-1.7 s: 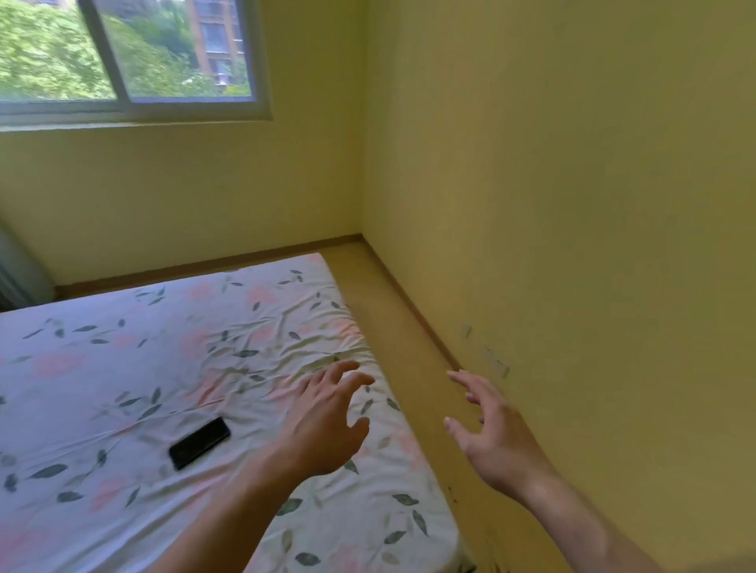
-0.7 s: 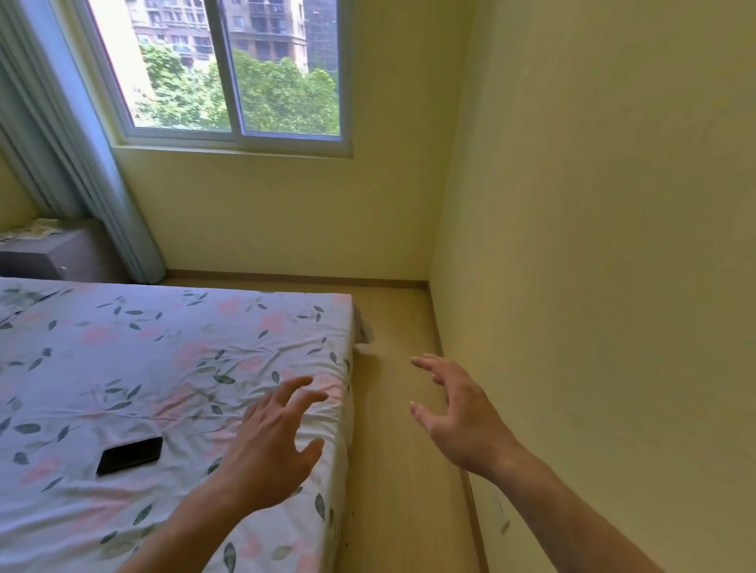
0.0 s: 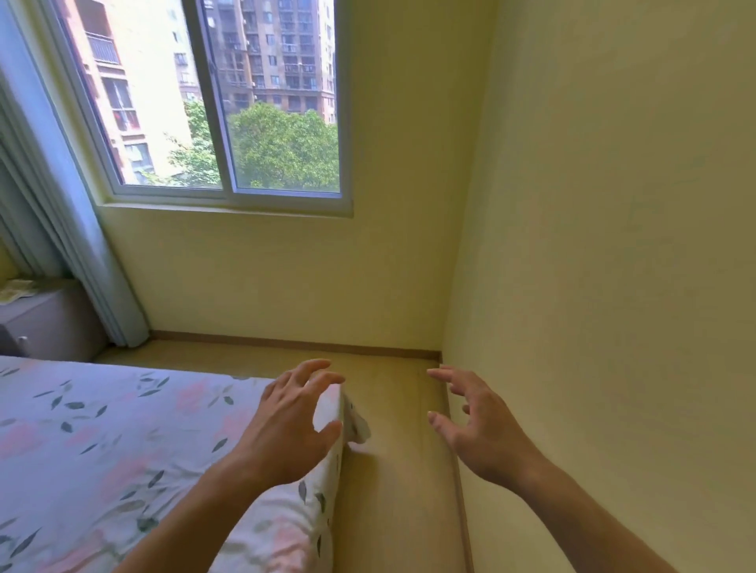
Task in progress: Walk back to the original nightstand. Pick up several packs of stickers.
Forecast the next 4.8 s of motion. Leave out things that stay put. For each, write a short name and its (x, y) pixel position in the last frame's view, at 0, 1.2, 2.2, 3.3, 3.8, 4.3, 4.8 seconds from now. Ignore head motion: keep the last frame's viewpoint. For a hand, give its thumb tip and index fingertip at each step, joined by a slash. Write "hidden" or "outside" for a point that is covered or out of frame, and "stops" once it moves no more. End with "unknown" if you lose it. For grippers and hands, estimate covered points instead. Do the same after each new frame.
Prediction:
left hand: (341, 419)/(345, 375) (310, 243)/(303, 231) (240, 227)/(224, 218) (96, 203)/(82, 196) (28, 222)/(12, 217) outside outside
right hand: (427, 413)/(428, 368) (351, 233)/(345, 220) (263, 207)/(250, 198) (119, 192)/(107, 186) (57, 207)/(43, 203) (32, 218)/(23, 215) (7, 245)/(6, 246)

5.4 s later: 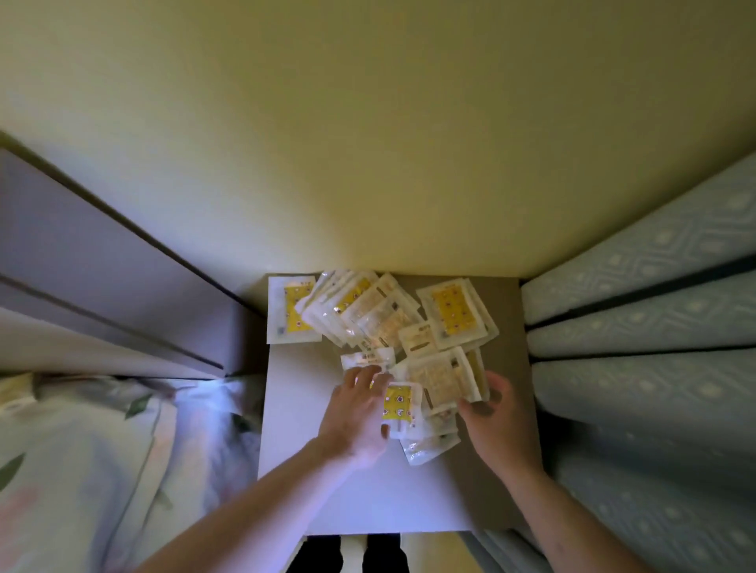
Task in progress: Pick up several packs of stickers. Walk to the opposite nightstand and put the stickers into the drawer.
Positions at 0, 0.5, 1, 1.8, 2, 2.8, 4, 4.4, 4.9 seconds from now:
bunch of yellow sticker packs: (396, 406) (371, 407) (370, 393) (338, 437) (335, 439) (283, 470) hidden hidden hidden
bunch of white-backed sticker packs: (442, 380) (435, 385) (459, 412) (450, 415) (430, 381) (413, 458) hidden hidden hidden
left hand: (390, 419)/(390, 370) (362, 415)/(354, 404) (367, 397)/(348, 358) (328, 439)/(318, 422) (327, 441)/(319, 424) (282, 480)/(271, 473) unknown
right hand: (456, 399)/(477, 377) (456, 394)/(460, 400) (477, 400)/(472, 403) (448, 417)/(451, 419) (425, 389)/(434, 379) (409, 469)/(429, 447) unknown

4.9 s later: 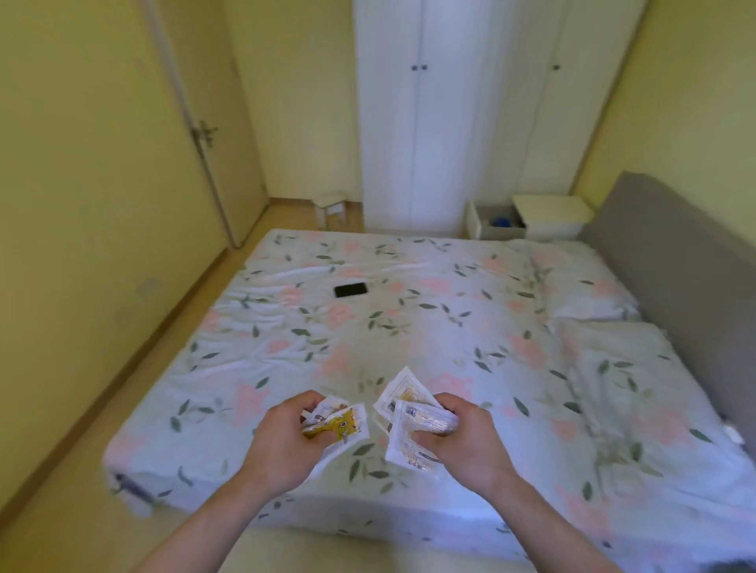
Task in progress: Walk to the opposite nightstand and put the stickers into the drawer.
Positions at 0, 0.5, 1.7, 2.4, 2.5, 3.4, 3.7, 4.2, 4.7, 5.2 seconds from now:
bunch of yellow sticker packs: (335, 426) (102, 367) outside (61, 170) (84, 164) (203, 127) (230, 120) (267, 115) (302, 108) (356, 115)
bunch of white-backed sticker packs: (412, 422) (182, 339) outside (101, 177) (116, 170) (220, 136) (249, 129) (283, 123) (311, 112) (358, 121)
left hand: (334, 431)/(332, 421) (101, 377)/(90, 369) outside (62, 173)/(62, 165) (84, 167)/(84, 159) (203, 128)/(202, 126) (230, 121)/(230, 118) (266, 115)/(267, 113) (303, 107)/(308, 104) (357, 113)/(362, 112)
right hand: (425, 438)/(424, 424) (193, 350)/(184, 334) outside (101, 180)/(104, 175) (117, 174)/(119, 168) (218, 138)/(222, 135) (248, 130)/(251, 129) (282, 124)/(286, 122) (310, 113)/(313, 110) (356, 121)/(359, 121)

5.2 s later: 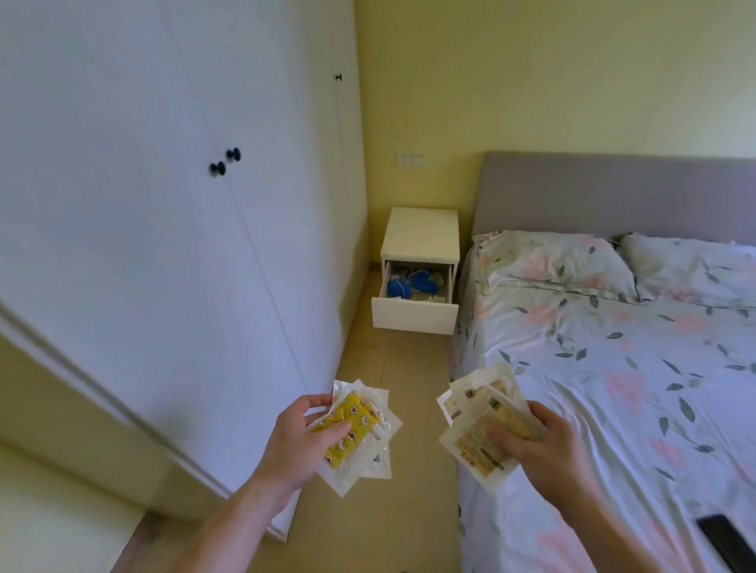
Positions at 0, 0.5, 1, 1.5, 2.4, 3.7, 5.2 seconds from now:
bunch of yellow sticker packs: (356, 432) (370, 305) (373, 258) (389, 241) (396, 284) (396, 286) (394, 291)
bunch of white-backed sticker packs: (487, 423) (457, 300) (445, 259) (458, 246) (443, 296) (438, 291) (436, 297)
left hand: (349, 423)/(339, 401) (362, 292)/(359, 293) (366, 244)/(366, 248) (386, 230)/(384, 234) (393, 280)/(392, 280) (394, 282)/(393, 282) (399, 290)/(400, 288)
right hand: (491, 429)/(498, 417) (456, 292)/(461, 284) (442, 249)/(448, 243) (457, 235)/(461, 231) (441, 286)/(444, 285) (436, 280)/(439, 280) (441, 285)/(440, 290)

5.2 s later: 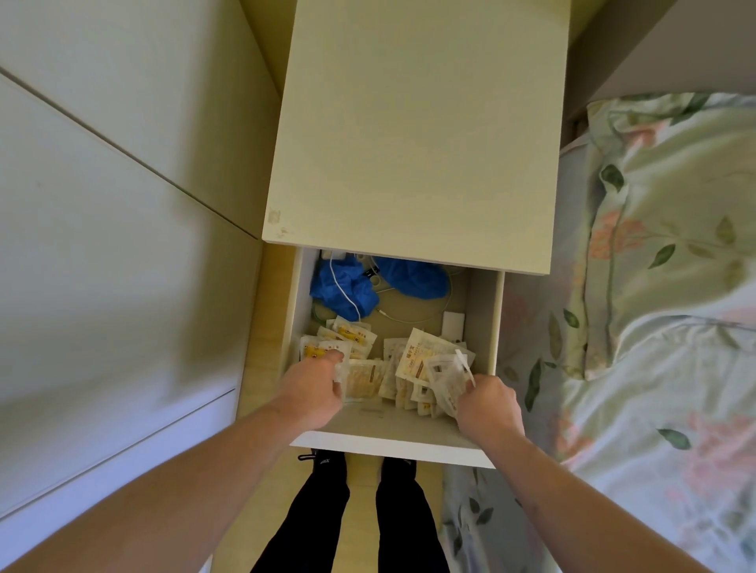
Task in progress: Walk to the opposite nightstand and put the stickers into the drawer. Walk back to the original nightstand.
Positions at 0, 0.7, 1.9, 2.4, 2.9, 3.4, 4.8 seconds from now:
bunch of yellow sticker packs: (325, 357) (321, 372) (313, 390) (313, 390) hidden hidden hidden
left hand: (340, 375)/(344, 343) (304, 362)/(309, 340) (256, 453)/(275, 411) unknown
right hand: (473, 388)/(465, 391) (469, 407)/(468, 409) (374, 450)/(378, 389) unknown

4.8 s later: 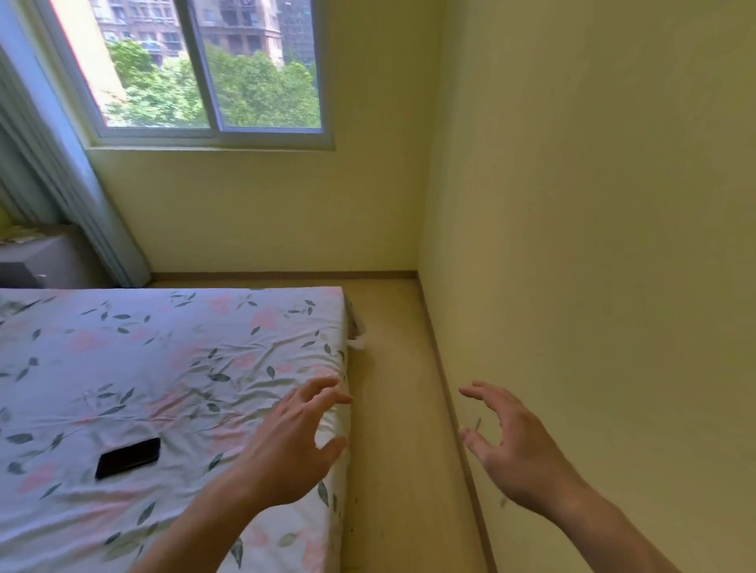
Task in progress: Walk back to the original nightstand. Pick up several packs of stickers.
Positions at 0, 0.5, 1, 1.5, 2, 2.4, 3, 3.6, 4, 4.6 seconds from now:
left hand: (352, 432)/(356, 391) (314, 320)/(308, 295) (358, 222)/(358, 207) (344, 177)/(338, 167) (318, 160)/(311, 152) (309, 139)/(302, 132) (253, 136)/(239, 128) (166, 131)/(153, 124) (116, 133)/(105, 127) (41, 151)/(26, 147)
right hand: (461, 429)/(458, 387) (388, 292)/(382, 271) (399, 219)/(398, 207) (370, 169)/(365, 161) (345, 146)/(339, 140) (325, 133)/(319, 127) (262, 127)/(252, 122) (179, 126)/(168, 121) (129, 129)/(118, 125) (52, 143)/(38, 140)

